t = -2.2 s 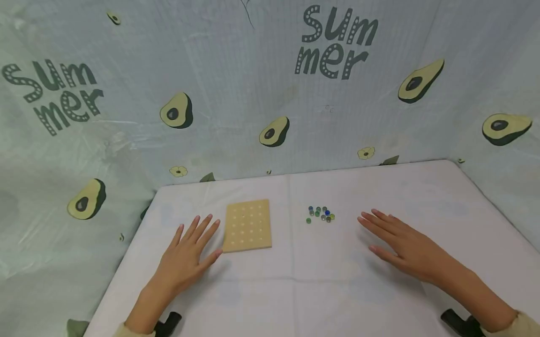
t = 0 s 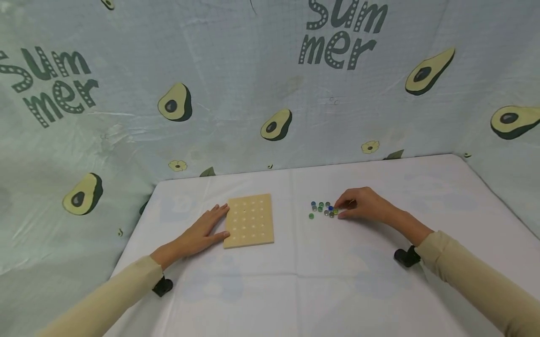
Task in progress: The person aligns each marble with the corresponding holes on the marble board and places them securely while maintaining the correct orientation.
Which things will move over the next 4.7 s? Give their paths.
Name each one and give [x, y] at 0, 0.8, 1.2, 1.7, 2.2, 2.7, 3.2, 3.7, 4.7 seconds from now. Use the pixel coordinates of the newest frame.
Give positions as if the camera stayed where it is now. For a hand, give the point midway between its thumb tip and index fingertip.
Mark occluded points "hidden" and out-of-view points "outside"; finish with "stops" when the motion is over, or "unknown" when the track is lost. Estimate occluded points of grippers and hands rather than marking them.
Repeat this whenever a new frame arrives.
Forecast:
yellow-green glass marble: [336, 212] [336, 210] [330, 200] [313, 198] [284, 198] [255, 196] [240, 200] [236, 203] [237, 204]
right hand: [334, 214] [334, 211] [327, 203] [310, 201] [282, 200] [252, 197] [236, 201] [231, 204] [270, 199]

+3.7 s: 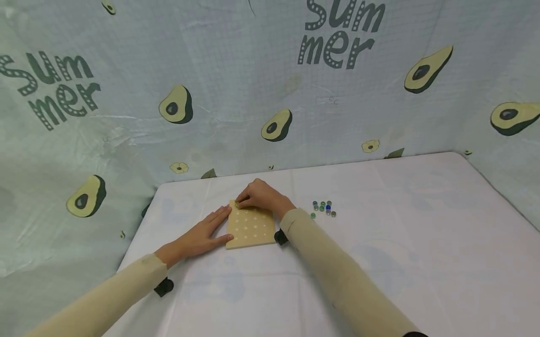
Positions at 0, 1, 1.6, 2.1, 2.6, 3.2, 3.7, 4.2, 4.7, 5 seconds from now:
clear marble with dark swirl: [329, 203] [329, 203] [329, 203] [329, 203] [329, 203] [329, 203] [328, 203] [326, 199] [315, 195] [309, 196]
right hand: [233, 205] [271, 199] [306, 201] [322, 200] [333, 198] [326, 203] [325, 206] [323, 203] [312, 198] [306, 197]

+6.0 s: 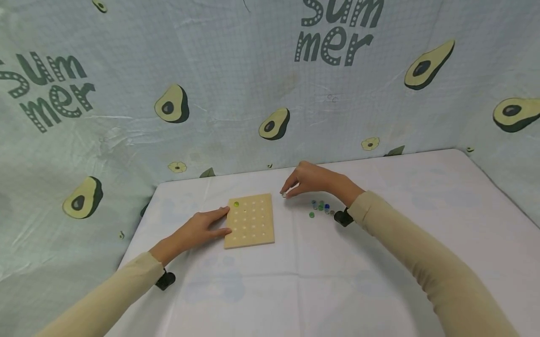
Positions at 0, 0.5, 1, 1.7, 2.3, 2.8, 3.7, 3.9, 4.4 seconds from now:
clear marble with dark swirl: [284, 195] [274, 197] [267, 199] [258, 199] [252, 201] [247, 201] stops
right hand: [281, 197] [272, 199] [263, 200] [255, 201] [249, 203] [244, 202] [239, 203] [239, 203] [253, 195]

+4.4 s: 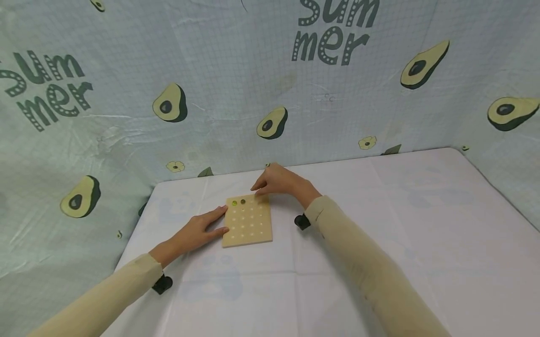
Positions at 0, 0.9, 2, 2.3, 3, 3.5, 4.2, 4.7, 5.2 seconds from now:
clear marble with brown swirl: [329, 211] [329, 211] [329, 211] [329, 211] [328, 206] [323, 201] [303, 199] [292, 199] [287, 198]
right hand: [251, 194] [310, 200] [326, 213] [326, 213] [326, 208] [321, 203] [300, 201] [289, 200] [285, 201]

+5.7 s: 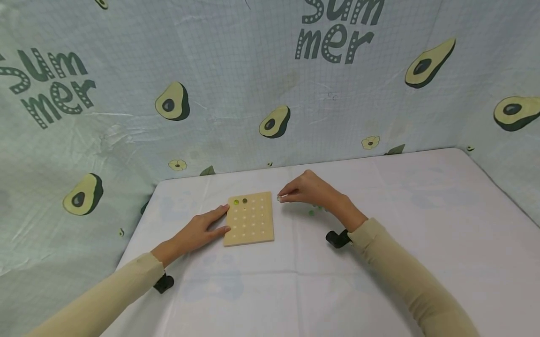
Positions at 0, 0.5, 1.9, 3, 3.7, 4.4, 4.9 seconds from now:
clear marble with brown swirl: [279, 198] [268, 197] [251, 195] [252, 199] stops
right hand: [276, 200] [264, 198] [248, 195] [248, 199] [270, 198] [323, 199] [324, 205]

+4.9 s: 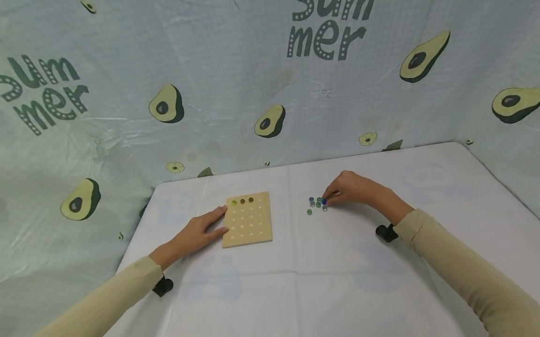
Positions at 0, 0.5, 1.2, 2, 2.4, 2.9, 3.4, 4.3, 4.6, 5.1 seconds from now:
deep blue glass marble: [324, 201] [323, 200] [322, 198] [313, 196] [310, 196] [299, 196] [290, 197] [277, 200] [273, 200] [267, 199]
right hand: [321, 204] [321, 204] [320, 200] [310, 198] [306, 199] [297, 198] [288, 199] [275, 203] [271, 202] [265, 201]

